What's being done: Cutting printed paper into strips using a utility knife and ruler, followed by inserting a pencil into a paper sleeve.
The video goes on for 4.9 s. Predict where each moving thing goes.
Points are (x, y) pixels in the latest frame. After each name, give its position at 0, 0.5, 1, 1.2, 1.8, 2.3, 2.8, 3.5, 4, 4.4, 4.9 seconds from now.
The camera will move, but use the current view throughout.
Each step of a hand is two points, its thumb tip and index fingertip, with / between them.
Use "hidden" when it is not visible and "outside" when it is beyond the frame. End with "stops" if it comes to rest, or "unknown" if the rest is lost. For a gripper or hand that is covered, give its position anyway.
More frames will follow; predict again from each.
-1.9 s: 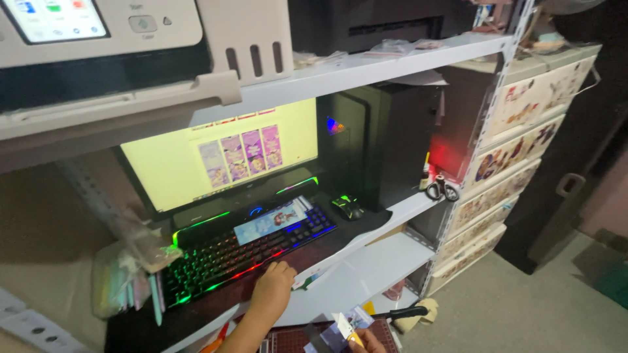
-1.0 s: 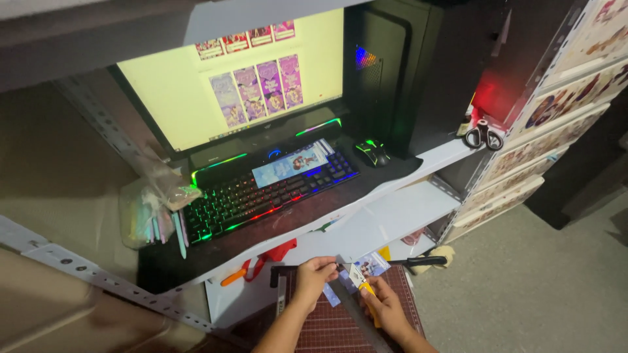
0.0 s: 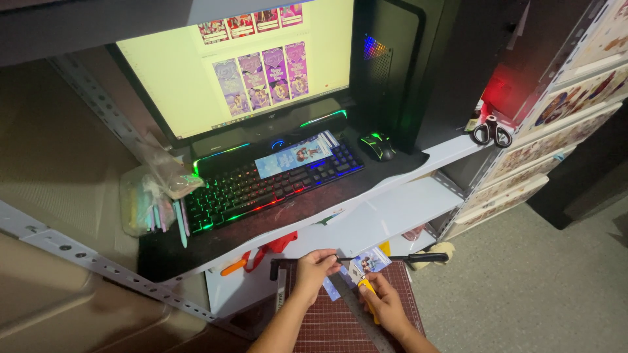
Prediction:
metal ruler: (358, 310) (358, 309) (358, 309) (357, 310) (357, 309) (357, 309) (356, 307) (352, 302) (348, 293) stops

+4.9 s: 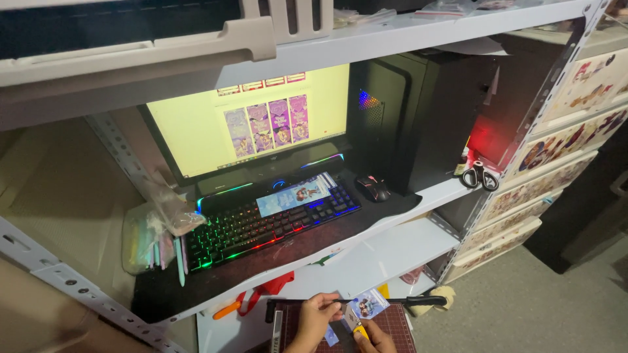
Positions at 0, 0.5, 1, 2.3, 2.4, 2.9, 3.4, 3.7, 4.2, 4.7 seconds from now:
metal ruler: (345, 335) (346, 337) (347, 338) outside outside outside outside outside (330, 318) (330, 318)
left hand: (338, 303)/(340, 297) (338, 306)/(342, 301) (339, 308)/(341, 302) (326, 303)/(331, 297) (325, 301)/(331, 297) (325, 299)/(330, 293) (333, 305)/(338, 309) (336, 315)/(340, 315) (351, 328)/(354, 329) (354, 333)/(354, 323)
right hand: (355, 331)/(351, 322) (355, 331)/(351, 322) (356, 333)/(350, 322) (370, 344)/(351, 321) (371, 343)/(349, 323) (365, 346)/(350, 337) (366, 345)/(350, 333) (366, 344)/(352, 329) (364, 342)/(356, 326) (363, 338)/(358, 320)

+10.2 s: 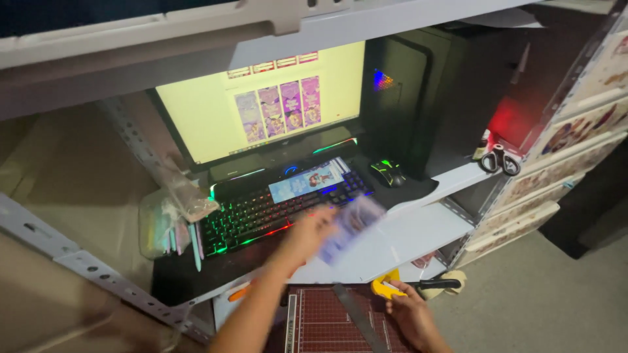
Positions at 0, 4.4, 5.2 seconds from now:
yellow utility knife: (388, 289) (275, 286) (373, 143)
metal ruler: (361, 322) (393, 252) (411, 245)
purple printed paper sleeve: (348, 229) (316, 182) (316, 182)
left hand: (334, 228)/(339, 212) (284, 297)/(278, 270) (380, 149)/(371, 141)
right hand: (391, 298)/(390, 285) (384, 277)/(394, 278) (397, 260)/(394, 240)

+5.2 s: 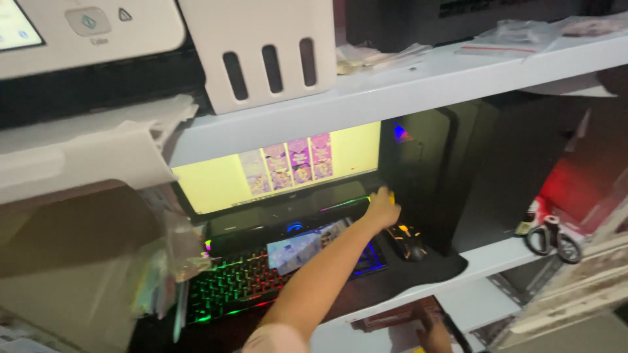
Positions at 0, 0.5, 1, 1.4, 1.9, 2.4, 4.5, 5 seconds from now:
metal ruler: (430, 322) (431, 337) stops
left hand: (396, 206)/(388, 195) (405, 228)/(399, 208) (166, 319)/(163, 295) (164, 302)/(168, 293) (158, 311)/(166, 310) outside unknown

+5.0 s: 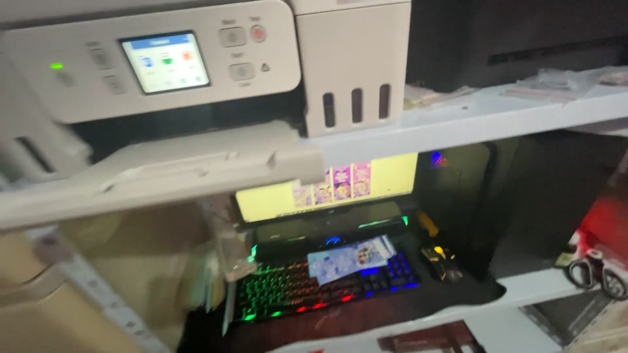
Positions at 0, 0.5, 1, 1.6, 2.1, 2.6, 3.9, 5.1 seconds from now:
purple printed paper sleeve: (352, 260) (352, 260) (359, 261) (349, 295) (352, 337) (346, 342) outside outside
pink pen: hidden outside outside (403, 287) (412, 287) (402, 294) (227, 310) hidden

